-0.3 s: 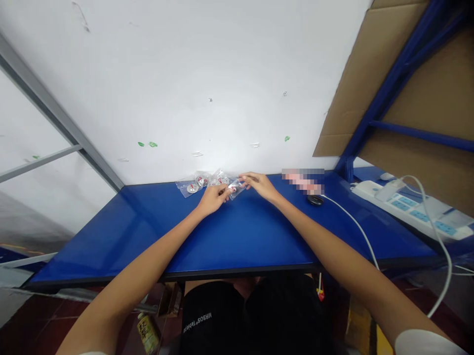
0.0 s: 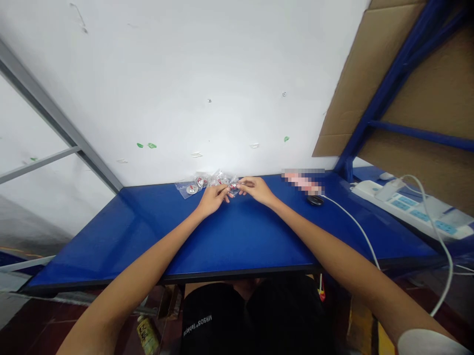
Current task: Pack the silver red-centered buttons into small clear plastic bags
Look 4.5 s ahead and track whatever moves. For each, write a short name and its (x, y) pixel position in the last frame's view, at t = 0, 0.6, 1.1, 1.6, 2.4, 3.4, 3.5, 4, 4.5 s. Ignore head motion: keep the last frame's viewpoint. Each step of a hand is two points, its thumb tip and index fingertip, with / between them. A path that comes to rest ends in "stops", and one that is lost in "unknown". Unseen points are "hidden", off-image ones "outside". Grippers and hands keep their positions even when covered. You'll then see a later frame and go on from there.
left hand: (232, 188)/(231, 197) (233, 189)/(233, 188) (233, 190)/(230, 189) (234, 191)/(232, 190) (233, 194)/(233, 194) (235, 192)/(229, 184) (235, 192)/(231, 186) stops
right hand: (236, 187)/(237, 187) (235, 190)/(234, 185) (235, 190)/(237, 186) (236, 188)/(233, 180) (234, 188)/(235, 192) (233, 195)/(234, 177) (233, 196)/(232, 184) stops

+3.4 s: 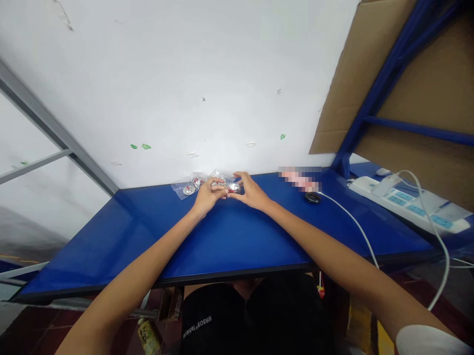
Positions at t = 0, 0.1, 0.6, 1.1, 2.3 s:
right hand: (230, 195)/(231, 177) (230, 196)/(229, 184) (229, 195)/(226, 186) (229, 195)/(229, 185) (231, 195)/(229, 184)

